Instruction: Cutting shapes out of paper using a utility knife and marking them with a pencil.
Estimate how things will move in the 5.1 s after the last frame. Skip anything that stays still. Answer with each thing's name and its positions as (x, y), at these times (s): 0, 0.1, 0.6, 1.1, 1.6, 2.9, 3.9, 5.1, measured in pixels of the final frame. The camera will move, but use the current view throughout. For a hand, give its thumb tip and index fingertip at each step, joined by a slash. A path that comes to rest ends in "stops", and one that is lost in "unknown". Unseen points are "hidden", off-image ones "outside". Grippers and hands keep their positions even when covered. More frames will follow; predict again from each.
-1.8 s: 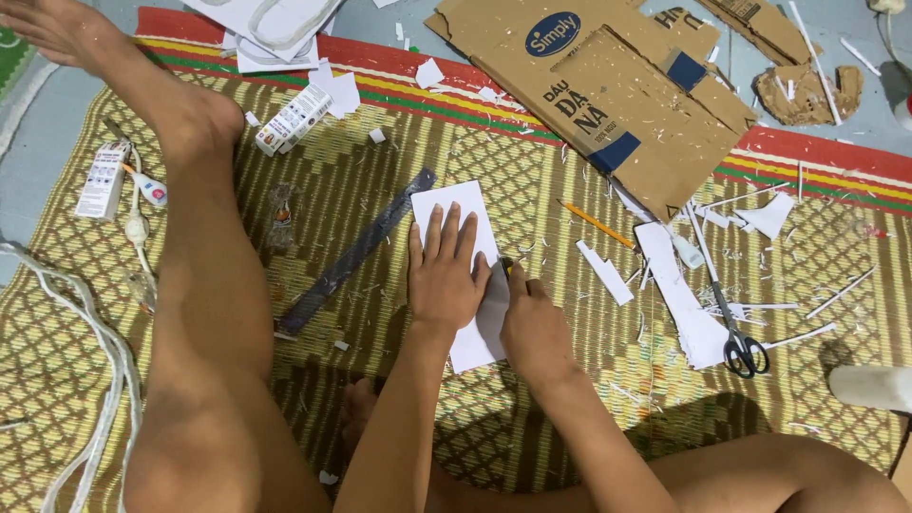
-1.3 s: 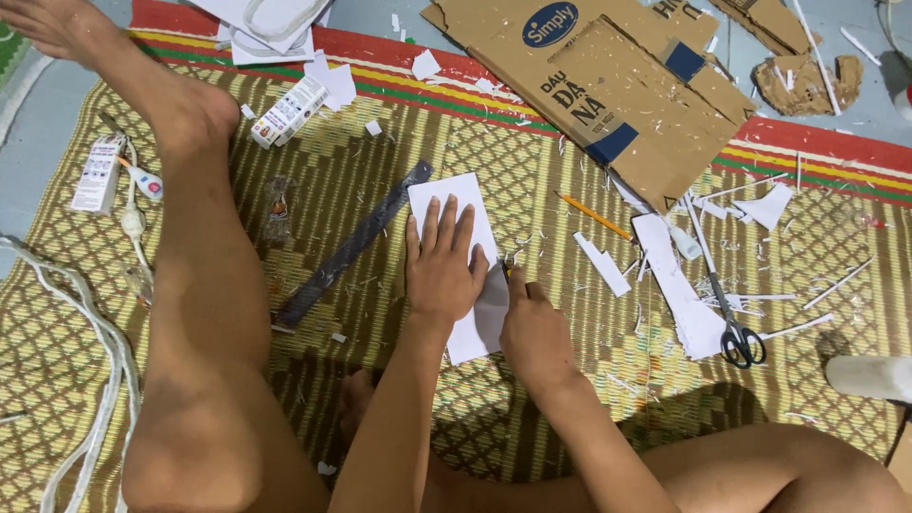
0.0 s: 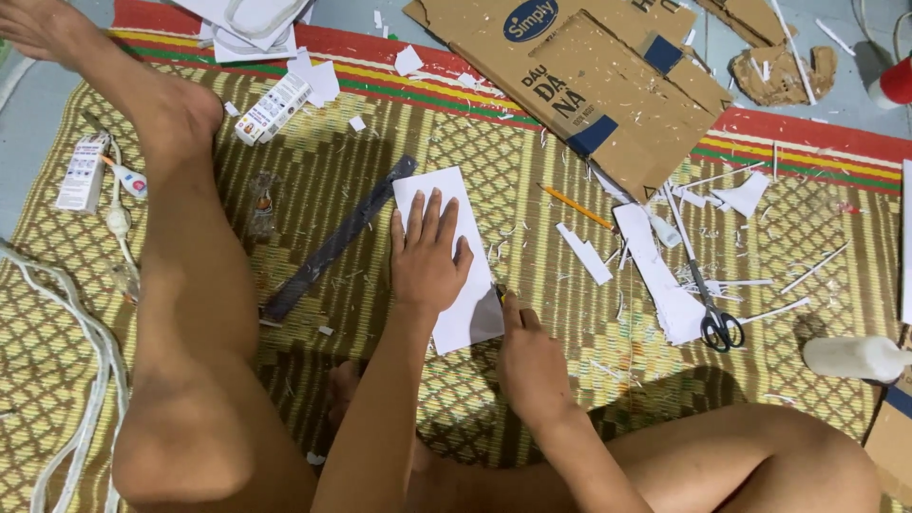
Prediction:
white rectangular foam board sheet: (449, 259) (447, 260) (445, 260) (445, 260) (449, 269) (441, 241) (455, 231) (443, 228)
yellow and black utility knife: (503, 298) (502, 302) (507, 325) (511, 341) (570, 314) (553, 308) (523, 278) (514, 283)
left hand: (463, 241)/(454, 204) (462, 240)/(450, 201) (460, 240)/(447, 201) (459, 240)/(447, 202) (455, 280)/(421, 233) (447, 265)/(410, 240) (463, 244)/(449, 225) (460, 248)/(445, 227)
right hand: (520, 347)/(513, 294) (513, 349)/(514, 298) (521, 374)/(522, 321) (527, 397)/(524, 340) (561, 341)/(566, 307) (551, 320)/(541, 315) (515, 312)/(534, 251) (517, 307)/(523, 259)

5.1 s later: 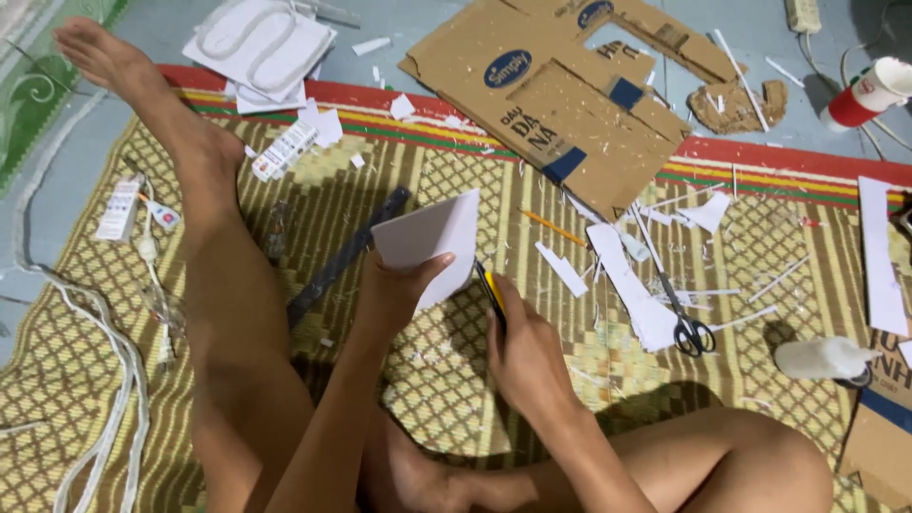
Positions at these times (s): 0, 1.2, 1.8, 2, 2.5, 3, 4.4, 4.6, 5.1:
left hand: (445, 265)/(432, 248) (472, 250)/(427, 253) (466, 250)/(434, 251) (472, 270)/(430, 241) (449, 277)/(440, 259) (447, 279)/(436, 268) (469, 261)/(433, 266) stops
right hand: (496, 317)/(501, 274) (494, 321)/(495, 277) (488, 317)/(491, 272) (493, 321)/(496, 280) (495, 325)/(503, 276) (494, 334)/(498, 285) (491, 326)/(490, 284) (491, 336)/(491, 292) (482, 330)/(483, 291)

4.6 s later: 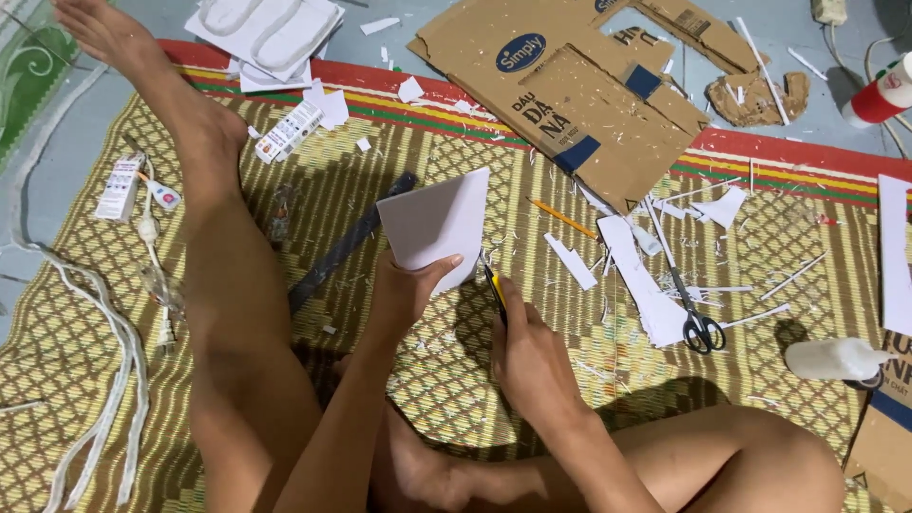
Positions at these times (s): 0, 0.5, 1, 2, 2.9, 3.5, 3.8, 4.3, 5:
white rectangular foam board sheet: (437, 228) (437, 235) (434, 228) (431, 228) (423, 220) (427, 223) (428, 222) (411, 211) (425, 231)
yellow and black utility knife: (497, 291) (489, 288) (492, 306) (488, 308) (492, 307) (484, 305) (484, 305) (479, 304) (531, 286)
left hand: (479, 246)/(441, 250) (481, 244)/(440, 249) (451, 264)/(443, 243) (477, 249)/(435, 254) (473, 254)/(433, 242) (475, 248)/(427, 244) (476, 245)/(428, 246) (457, 242)/(417, 233) (467, 265)/(428, 221)
right hand: (500, 324)/(501, 279) (491, 318)/(493, 278) (495, 337)/(497, 296) (492, 337)/(493, 297) (492, 335)/(497, 298) (485, 334)/(485, 297) (485, 332)/(487, 296) (485, 336)/(487, 303) (538, 307)/(528, 292)

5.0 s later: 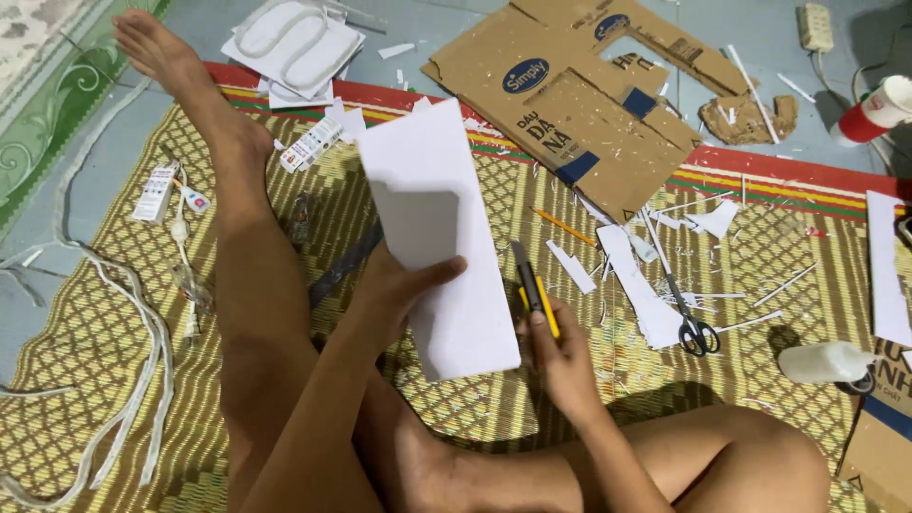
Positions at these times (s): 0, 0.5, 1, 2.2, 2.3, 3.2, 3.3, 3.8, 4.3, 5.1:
white rectangular foam board sheet: (439, 239) (467, 270) (481, 276) (465, 246) (455, 237) (447, 170) (441, 153) (453, 291) (499, 305) (509, 274)
yellow and black utility knife: (534, 295) (565, 282) (573, 281) (585, 253) (599, 247) (523, 312) (529, 318) (644, 286) (619, 232) (511, 324)
left hand: (476, 269)/(441, 231) (480, 248)/(449, 239) (479, 259)/(483, 276) (456, 236)/(392, 196) (451, 239)/(397, 207) (450, 221)/(392, 185) (450, 203)/(385, 161) (494, 315)/(481, 284) (466, 343)/(468, 293) (469, 319)/(472, 303)
right hand: (540, 315)/(531, 301) (580, 302)/(555, 291) (590, 299)/(574, 267) (600, 285)/(575, 243) (627, 283)/(595, 251) (540, 346)/(534, 294) (551, 354)/(547, 308) (591, 307)/(599, 274) (563, 264)/(594, 256) (520, 338)/(524, 312)

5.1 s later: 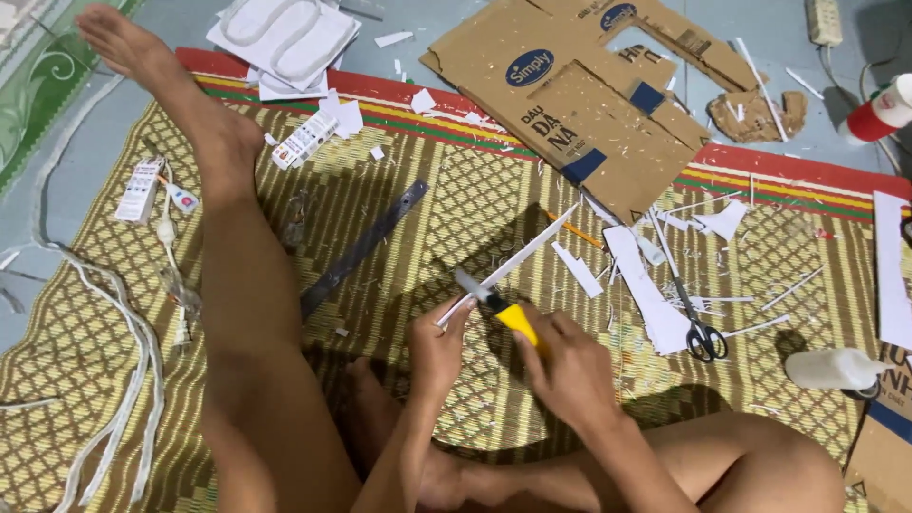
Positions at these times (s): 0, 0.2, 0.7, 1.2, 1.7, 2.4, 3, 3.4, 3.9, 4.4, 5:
yellow and black utility knife: (510, 316) (513, 316) (489, 318) (555, 305) (530, 308) (542, 305) (559, 295) (507, 311) (501, 313) (523, 304) (552, 304)
right hand: (520, 330)/(523, 303) (526, 333)/(529, 304) (498, 336)/(498, 316) (564, 325)/(564, 301) (541, 331)/(540, 306) (552, 325)/(551, 300) (564, 313)/(567, 287) (516, 329)/(515, 304) (509, 333)/(511, 310) (535, 323)/(533, 300) (563, 327)/(564, 303)

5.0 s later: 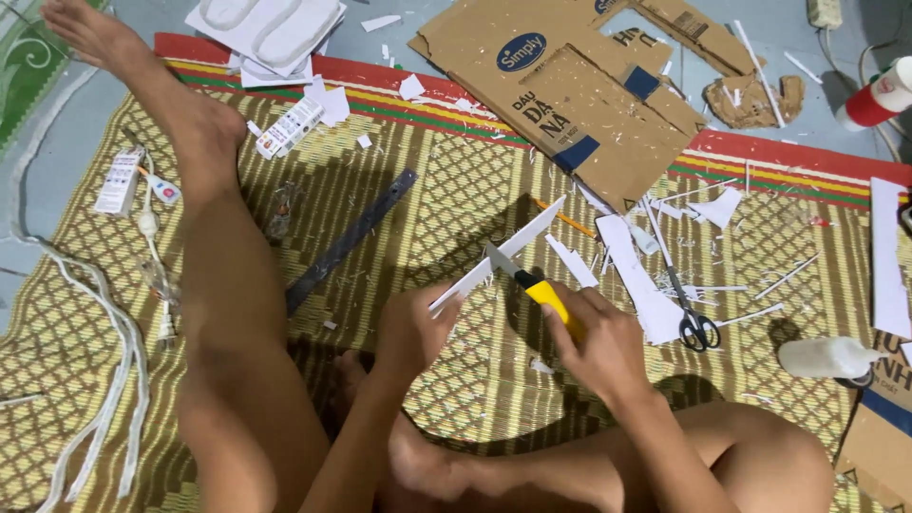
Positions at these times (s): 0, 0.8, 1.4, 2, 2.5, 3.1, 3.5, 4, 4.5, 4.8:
yellow and black utility knife: (542, 294) (517, 305) (508, 308) (563, 292) (543, 288) (530, 289) (504, 302) (522, 297) (500, 299) (538, 285)
left hand: (457, 303)/(463, 290) (475, 297)/(482, 284) (471, 297)/(476, 286) (475, 297)/(478, 284) (467, 294)/(475, 284) (470, 291)/(476, 283) (464, 295)/(474, 290) (465, 293)/(472, 283) (466, 296)/(471, 293) (465, 295)/(474, 282)
right hand: (552, 316)/(553, 292) (529, 324)/(528, 300) (515, 328)/(517, 303) (574, 316)/(572, 289) (554, 306)/(550, 280) (541, 308)/(537, 284) (517, 317)/(512, 296) (533, 313)/(530, 292) (513, 315)/(508, 292) (546, 302)/(543, 280)

